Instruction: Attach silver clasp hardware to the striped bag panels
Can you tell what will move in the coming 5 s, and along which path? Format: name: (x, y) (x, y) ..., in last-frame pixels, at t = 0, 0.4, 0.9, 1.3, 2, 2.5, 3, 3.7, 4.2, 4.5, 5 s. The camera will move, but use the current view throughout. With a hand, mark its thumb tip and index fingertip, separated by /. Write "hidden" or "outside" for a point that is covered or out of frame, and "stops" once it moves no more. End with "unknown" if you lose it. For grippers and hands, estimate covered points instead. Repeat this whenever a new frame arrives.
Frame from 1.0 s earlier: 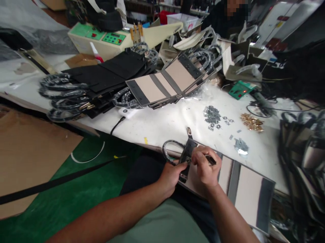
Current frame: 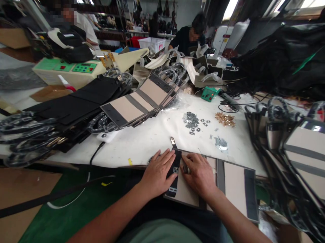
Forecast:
hand tool with wrapped handle: (186, 169) (184, 168) (184, 169) (208, 142) (216, 153) (191, 169) (193, 171) (191, 155) (184, 151) (185, 152) (183, 146)
small silver backing plate: hidden hidden hidden hidden (198, 144) (177, 152) (177, 155) (179, 154) hidden hidden hidden
left hand: (176, 173)/(178, 156) (178, 171)/(178, 152) (178, 171)/(179, 153) (176, 171)/(178, 153) (176, 171)/(177, 153) (175, 166)/(177, 152) (176, 160)/(178, 155) (177, 155)/(177, 156) (177, 155)/(177, 155) (174, 153)/(176, 150) (176, 154)/(175, 152)
right hand: (185, 165)/(182, 155) (183, 165)/(181, 156) (181, 168)/(179, 158) (201, 144)/(199, 141) (199, 143)/(200, 144) (180, 153)/(180, 153) (180, 156)/(180, 157) (204, 138)/(199, 142) (187, 141)/(187, 152) (182, 144)/(182, 154) (181, 137)/(182, 148)

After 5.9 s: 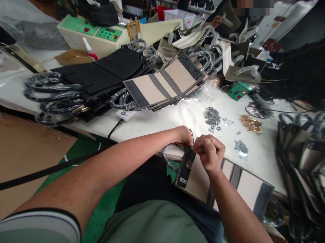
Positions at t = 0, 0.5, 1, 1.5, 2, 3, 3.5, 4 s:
beige and gray striped bag panel: (223, 185) (224, 183) (223, 186) (227, 188) (228, 193) outside (323, 195) (319, 197)
hand tool with wrapped handle: (207, 147) (211, 147) (225, 157) (206, 150) (266, 205) hidden hidden hidden
small silver backing plate: hidden hidden (197, 149) hidden hidden outside outside outside
right hand: (212, 141)/(207, 154) (213, 142)/(208, 152) (220, 147)/(214, 156) (197, 142)/(196, 148) (257, 214)/(263, 217) outside unknown

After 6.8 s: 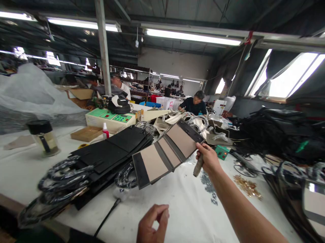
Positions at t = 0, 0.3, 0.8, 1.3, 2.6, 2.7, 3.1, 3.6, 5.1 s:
beige and gray striped bag panel: (167, 153) (185, 181) outside outside outside outside outside outside outside
hand tool with wrapped handle: (199, 164) (236, 212) outside hidden outside stops
left hand: (167, 210)/(169, 212) (164, 178)/(152, 152) (185, 194)/(171, 184) (201, 221)/(193, 217) outside outside (193, 235)/(190, 221) outside/(201, 232) outside/(202, 230)
right hand: (196, 143)/(201, 148) (238, 172)/(236, 178) outside (267, 223)/(269, 215) outside/(205, 236) outside/(207, 239) outside/(206, 226) outside/(211, 239) (246, 222)/(242, 217)

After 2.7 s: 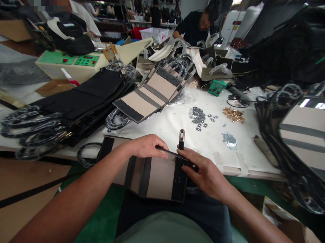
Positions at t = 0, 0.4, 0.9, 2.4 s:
beige and gray striped bag panel: (140, 171) (142, 166) (139, 160) (139, 160)
left hand: (168, 160)/(167, 159) (171, 151)/(171, 144) (177, 159)/(178, 148) (175, 158)/(179, 147)
right hand: (184, 168)/(177, 151) (185, 156)/(183, 145) (187, 155)/(185, 151) (217, 138)/(216, 136)

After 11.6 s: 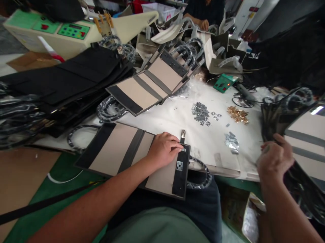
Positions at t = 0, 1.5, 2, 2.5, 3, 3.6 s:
beige and gray striped bag panel: (138, 155) (135, 162) (135, 164) (132, 155) (133, 162) (135, 165)
hand tool with wrapped handle: (272, 146) (196, 145) (191, 146) (185, 143) (176, 141) (188, 149)
left hand: (180, 148)/(183, 149) (177, 151)/(169, 147) (177, 153)/(171, 146) (174, 151)/(170, 144) (178, 144)/(174, 140) (176, 151)/(170, 148)
right hand: (270, 141)/(267, 135) (186, 135)/(188, 150) (187, 133)/(190, 149) (172, 135)/(177, 149) (164, 139)/(169, 149) (182, 137)/(186, 152)

